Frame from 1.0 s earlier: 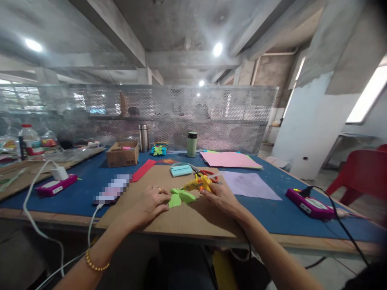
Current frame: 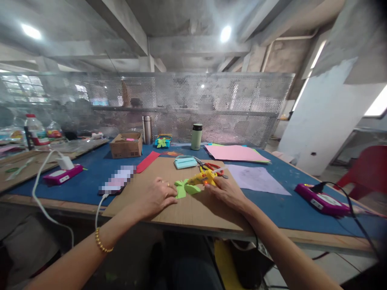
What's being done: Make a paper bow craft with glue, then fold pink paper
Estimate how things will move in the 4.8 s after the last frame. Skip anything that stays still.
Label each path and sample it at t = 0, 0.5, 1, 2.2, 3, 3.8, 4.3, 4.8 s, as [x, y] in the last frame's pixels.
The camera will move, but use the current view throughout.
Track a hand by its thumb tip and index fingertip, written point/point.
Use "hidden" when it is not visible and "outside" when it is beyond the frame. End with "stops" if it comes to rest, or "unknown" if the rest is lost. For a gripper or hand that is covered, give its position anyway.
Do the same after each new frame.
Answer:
left hand: [180, 199]/[178, 202] [178, 196]/[178, 196] [177, 195]/[178, 199] [176, 188]/[177, 193] [179, 183]/[180, 185] [181, 183]/[182, 187] [181, 183]/[181, 188] [177, 178]/[179, 182]

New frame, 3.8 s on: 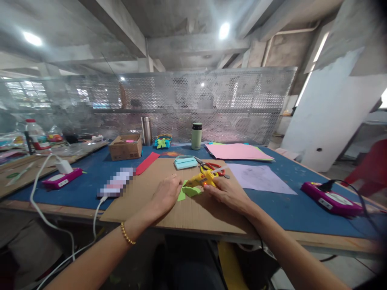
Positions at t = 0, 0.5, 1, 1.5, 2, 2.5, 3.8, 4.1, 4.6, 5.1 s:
left hand: [181, 184]/[182, 189] [181, 184]/[181, 189] [177, 180]/[179, 184] [171, 192]/[174, 193] [172, 193]/[175, 195] [174, 194]/[179, 185] [175, 194]/[182, 190] stops
right hand: [203, 184]/[209, 193] [202, 184]/[204, 189] [202, 184]/[202, 189] [202, 184]/[205, 190] stops

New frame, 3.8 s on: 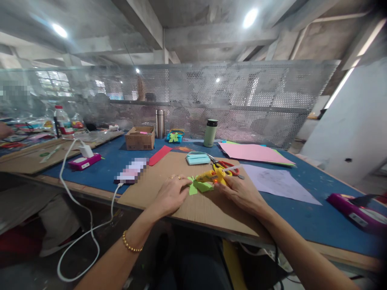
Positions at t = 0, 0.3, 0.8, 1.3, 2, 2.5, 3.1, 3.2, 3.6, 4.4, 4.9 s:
yellow hot glue gun: [218, 174] [218, 174] [218, 174] [219, 174] [222, 170] [225, 169] [229, 169] [229, 169] [231, 167] [228, 169] [225, 171]
left hand: [188, 188]/[194, 185] [188, 188]/[194, 185] [188, 188]/[194, 187] [188, 188]/[194, 187] [187, 187]/[194, 186] [181, 175]/[187, 179] [197, 196]/[192, 198] [197, 195]/[194, 194] [201, 193]/[199, 198] [195, 180]/[194, 188] [188, 177]/[189, 181]
right hand: [215, 180]/[217, 187] [215, 181]/[217, 187] [216, 181]/[219, 189] [216, 181]/[218, 187] [220, 179]/[225, 187] [223, 178]/[227, 187] [225, 176]/[229, 185] [224, 176]/[229, 185] [226, 174]/[228, 182] [224, 176]/[227, 185] [220, 177]/[228, 188]

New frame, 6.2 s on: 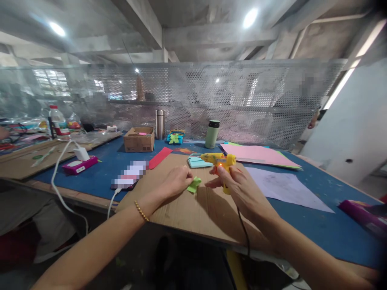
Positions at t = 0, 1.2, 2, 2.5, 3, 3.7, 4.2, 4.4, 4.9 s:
yellow hot glue gun: [223, 162] [231, 167] [272, 183] [271, 188] stops
green paper bow: [194, 184] [200, 193] stops
left hand: [192, 180]/[192, 186] [193, 202]/[189, 201] [193, 201]/[193, 199] [206, 209]/[206, 202] [206, 209]/[202, 203] [207, 207]/[204, 203] stops
right hand: [221, 170]/[211, 175] [230, 174]/[228, 185] [276, 188]/[279, 190] [229, 205]/[228, 206] [217, 196]/[216, 199] [211, 194]/[207, 196] [203, 186]/[202, 188] stops

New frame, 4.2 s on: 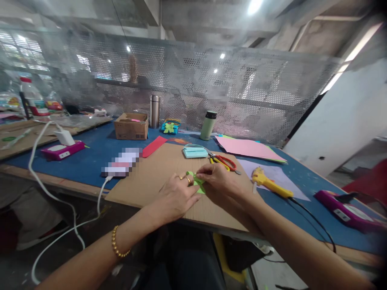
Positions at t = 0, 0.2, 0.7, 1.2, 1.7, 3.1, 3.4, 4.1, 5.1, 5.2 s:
yellow hot glue gun: [262, 178] [262, 178] [262, 178] [262, 178] [262, 178] [262, 178] [269, 174] [282, 166] [218, 172] [217, 172]
left hand: [201, 195]/[198, 191] [200, 195]/[198, 191] [199, 194]/[198, 191] [199, 194]/[198, 191] [198, 194]/[197, 191] [197, 194]/[198, 191] [187, 198]/[190, 189] [190, 200]/[191, 191] stops
right hand: [198, 175]/[197, 178] [199, 176]/[197, 179] [200, 177]/[198, 179] [200, 177]/[197, 178] [198, 175]/[201, 182] [219, 164]/[213, 166] unknown

